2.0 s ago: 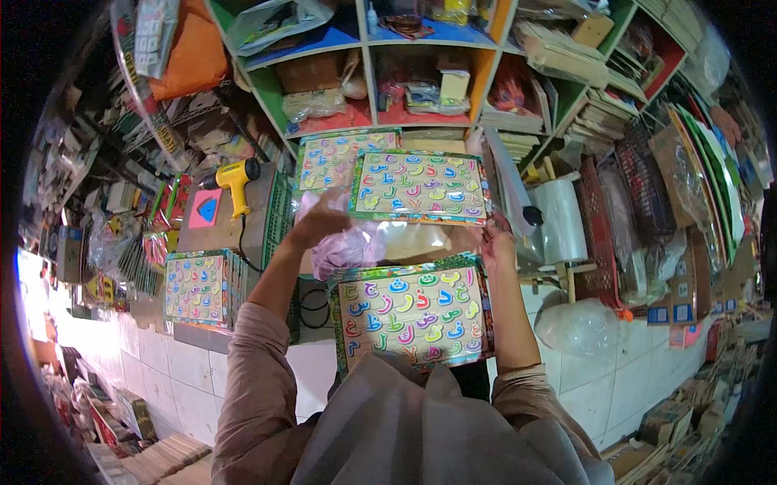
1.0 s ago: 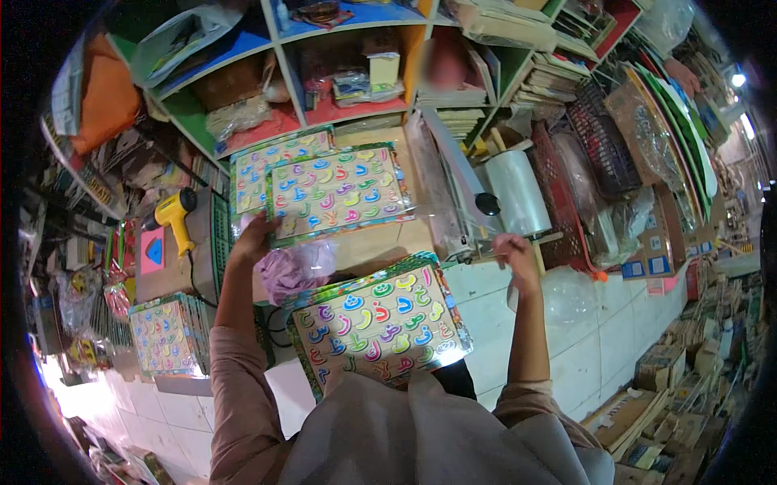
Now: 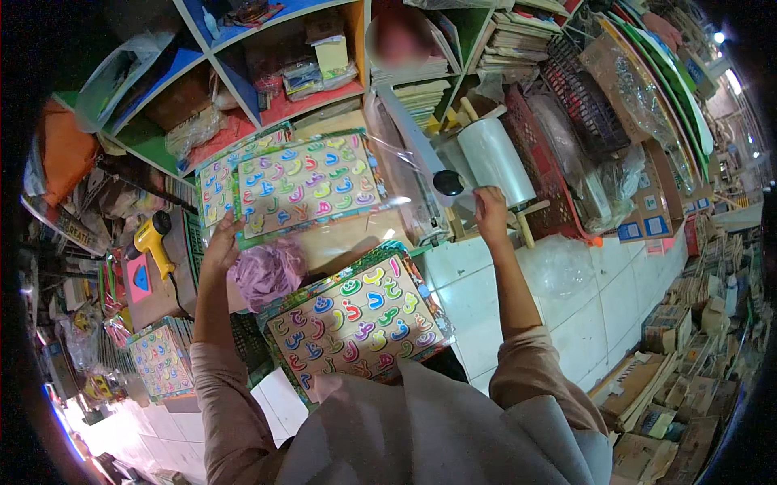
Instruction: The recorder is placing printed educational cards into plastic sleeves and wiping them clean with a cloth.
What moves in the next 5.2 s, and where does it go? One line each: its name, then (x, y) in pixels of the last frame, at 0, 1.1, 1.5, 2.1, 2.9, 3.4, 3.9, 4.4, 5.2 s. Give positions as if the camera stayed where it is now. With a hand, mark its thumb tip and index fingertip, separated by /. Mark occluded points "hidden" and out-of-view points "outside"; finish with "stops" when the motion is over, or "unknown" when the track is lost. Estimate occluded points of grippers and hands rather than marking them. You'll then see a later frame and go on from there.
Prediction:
colorful Arabic alphabet card: (308, 182) (343, 176) (342, 172) (340, 172) (332, 169) (248, 179) stops
light pink cloth: (267, 270) (267, 270) (267, 270) (267, 270) (267, 270) (267, 270) (267, 270) (261, 254) (304, 373)
heat sealer lever with black knob: (418, 145) (418, 145) (418, 145) (405, 141) (402, 139) (415, 139) stops
left hand: (242, 216)/(242, 203) (281, 214)/(283, 203) (281, 211)/(283, 201) (280, 211)/(282, 201) (276, 221)/(286, 214) (209, 233)/(215, 228) (216, 227)/(212, 210) (252, 269)/(226, 262) (200, 405)/(177, 374)
right hand: (475, 199)/(475, 192) (484, 188)/(487, 188) (441, 176)/(450, 155) (420, 167)/(427, 175) (414, 182)/(423, 178) (508, 190)/(510, 177) (526, 276)/(526, 266) (478, 285)/(478, 271) (284, 365)/(271, 288)

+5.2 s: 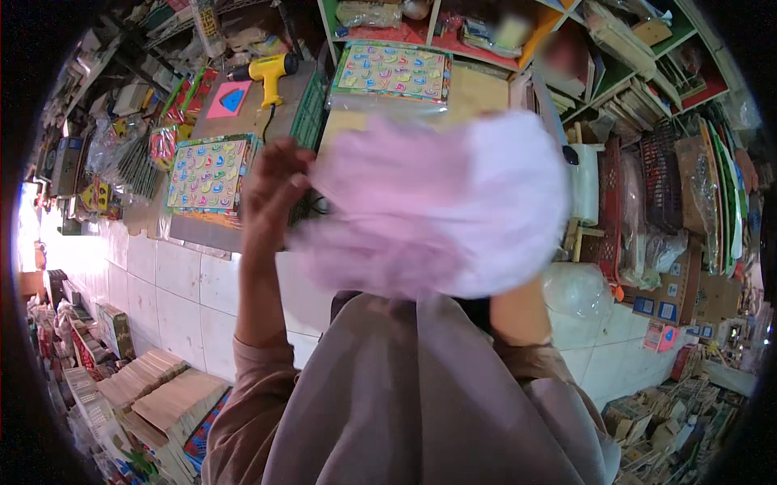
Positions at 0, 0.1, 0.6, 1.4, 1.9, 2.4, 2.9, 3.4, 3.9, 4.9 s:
colorful Arabic alphabet card: (438, 224) (438, 224) (438, 224) (438, 224) (438, 224) (438, 224) (438, 224) (434, 222) (471, 211) (499, 163)
light pink cloth: (431, 206) (504, 239) (399, 228) (409, 137) (405, 146) stops
roll of clear plastic sleeve film: (584, 182) (584, 182) (584, 182) (584, 182) (572, 185) (591, 184) (599, 190) (589, 189) (591, 186) (590, 179)
left hand: (298, 183)/(289, 147) (342, 219)/(326, 187) (359, 270)/(359, 238) (355, 274)/(356, 235) (344, 269)/(340, 238) (417, 164)/(408, 124) (523, 191)/(528, 187) (417, 105)/(424, 105) (435, 110)/(432, 93) (439, 103)/(426, 110)
right hand: (480, 159)/(489, 114) (516, 185)/(532, 137) (389, 249)/(370, 221) (447, 196)/(451, 165) (510, 225)/(509, 224) (555, 203)/(558, 198) (521, 205)/(521, 198) (499, 274)/(509, 267) (550, 234)/(547, 230) (558, 209)/(554, 203)

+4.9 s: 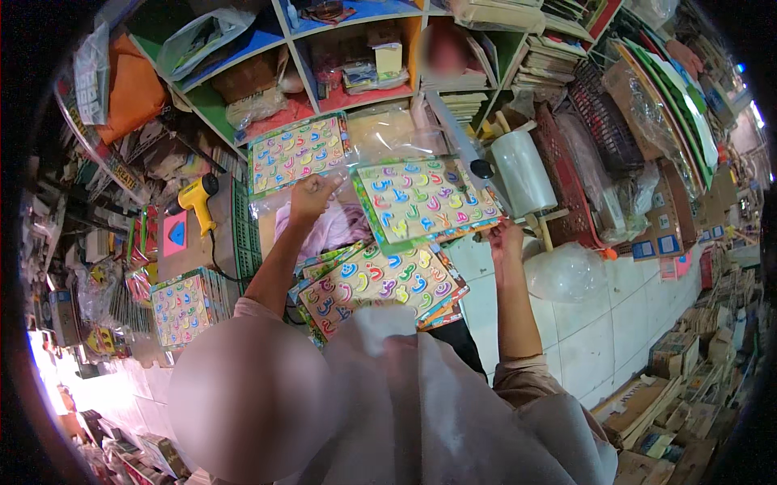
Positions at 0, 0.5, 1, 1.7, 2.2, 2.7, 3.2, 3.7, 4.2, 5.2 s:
colorful Arabic alphabet card: (427, 200) (397, 170) (410, 184) (378, 164) (355, 166) (351, 160) (364, 153) (384, 159) stops
left hand: (337, 179)/(330, 189) (330, 187)/(332, 179) (330, 194)/(333, 188) (322, 175)/(326, 167) (303, 200)/(306, 191) (291, 197)/(291, 181) (309, 192)/(307, 177) (329, 194)/(331, 182) (334, 196)/(335, 184) (340, 200)/(341, 182)
right hand: (503, 218)/(497, 213) (465, 201)/(463, 196) (480, 211)/(478, 205) (451, 191)/(444, 184) (430, 178)/(430, 175) (491, 185)/(490, 190) (504, 179)/(510, 177) (510, 191)/(519, 189) (452, 174)/(458, 156) (449, 185)/(452, 165)

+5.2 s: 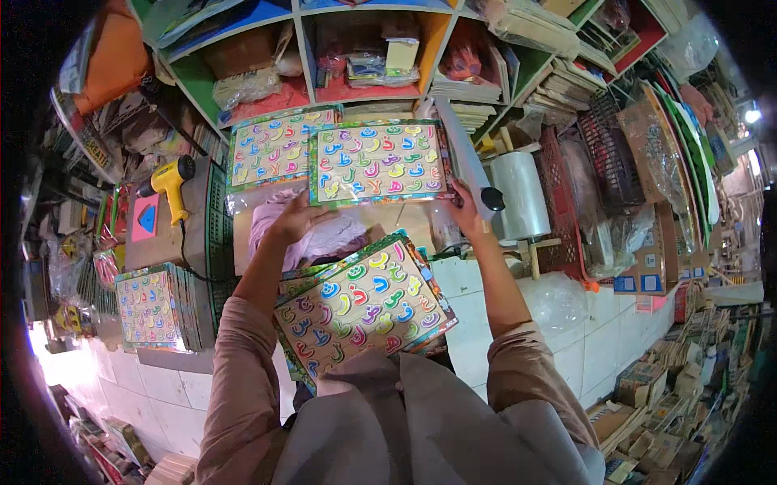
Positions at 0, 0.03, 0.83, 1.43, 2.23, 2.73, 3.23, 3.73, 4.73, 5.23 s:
colorful Arabic alphabet card: (379, 161) (380, 161) (379, 159) (379, 159) (292, 147) stops
light pink cloth: (312, 233) (312, 233) (312, 233) (312, 233) (312, 233) (309, 224) (352, 266) (344, 284) (334, 220) (334, 220)
left hand: (326, 206)/(329, 184) (326, 207)/(329, 185) (328, 205)/(328, 184) (328, 205)/(327, 183) (242, 192)/(244, 177) (281, 240)/(264, 219) (281, 338)/(244, 297) (307, 365)/(300, 339) (425, 420)/(438, 403) (372, 370)/(358, 329)
right hand: (445, 202)/(452, 181) (443, 202)/(451, 181) (474, 176)/(478, 188) (458, 189)/(466, 192) (539, 241)/(532, 234) (415, 248)/(426, 219) (336, 312)/(353, 218) (350, 312)/(331, 299) (484, 225)/(485, 223) (446, 257)/(444, 260)

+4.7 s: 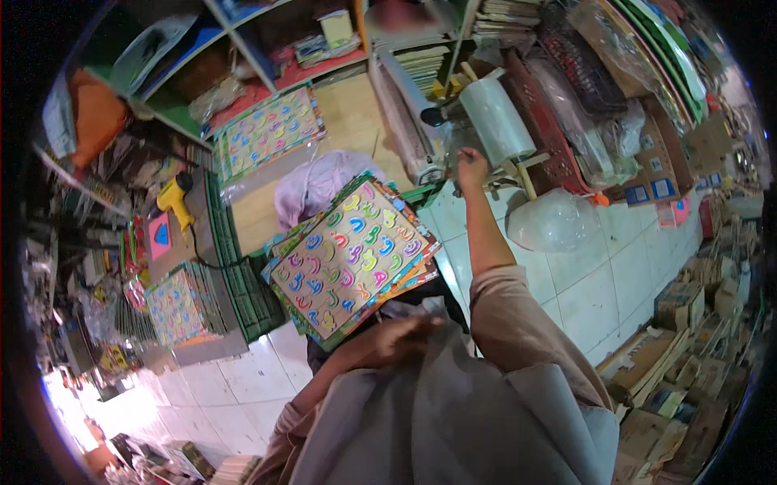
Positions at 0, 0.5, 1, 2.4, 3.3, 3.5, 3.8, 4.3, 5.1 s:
colorful Arabic alphabet card: (347, 257) (347, 257) (347, 257) (347, 257) (372, 251) (382, 236) (372, 245) (392, 198) (320, 136)
roll of clear plastic sleeve film: (497, 121) (491, 125) (493, 129) (478, 121) (495, 121) (490, 119) (487, 116) (484, 111) (474, 113)
left hand: (420, 348)/(432, 329) (370, 309)/(346, 270) (360, 296)/(342, 273) (294, 225)/(303, 208) (294, 174)/(292, 166) (289, 155)/(290, 151) (294, 149)/(307, 131) (264, 161)/(282, 132) (241, 193)/(228, 180)
right hand: (461, 153)/(462, 152) (444, 199)/(444, 203) (448, 191)/(449, 187) (292, 179)/(280, 179) (453, 233)/(452, 228) (467, 211)/(461, 208) (446, 176)/(436, 173) (473, 157)/(465, 156) (381, 131)/(382, 121)

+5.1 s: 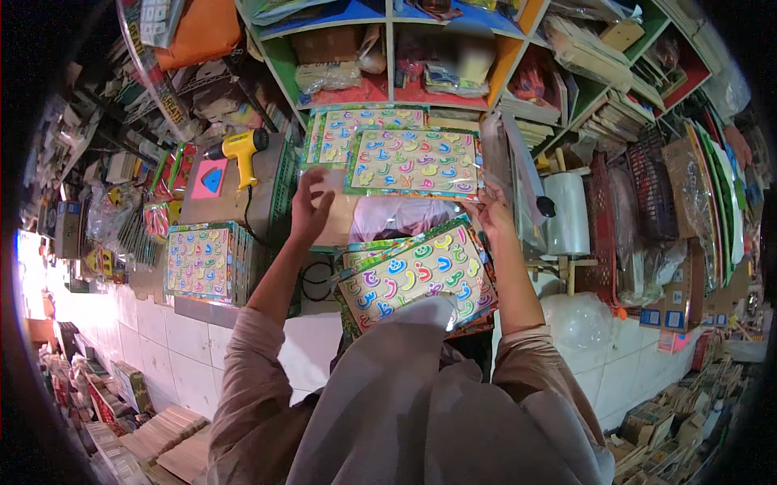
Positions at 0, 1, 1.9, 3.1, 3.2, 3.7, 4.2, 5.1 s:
colorful Arabic alphabet card: (415, 162) (412, 161) (438, 160) (444, 165) (444, 164) (440, 161) (424, 157) (428, 152)
left hand: (333, 189)/(325, 170) (349, 185)/(353, 179) (376, 183)/(381, 170) (387, 194)/(395, 177) (388, 193)/(396, 177) (381, 186)/(389, 171) (360, 172)/(367, 162) (367, 179)/(373, 165)
right hand: (482, 192)/(486, 182) (486, 202)/(486, 197) (554, 232)/(552, 231) (559, 221)/(559, 215) (554, 218)/(551, 213) (560, 216)/(546, 229) (547, 216)/(543, 218) (559, 217)/(557, 216)

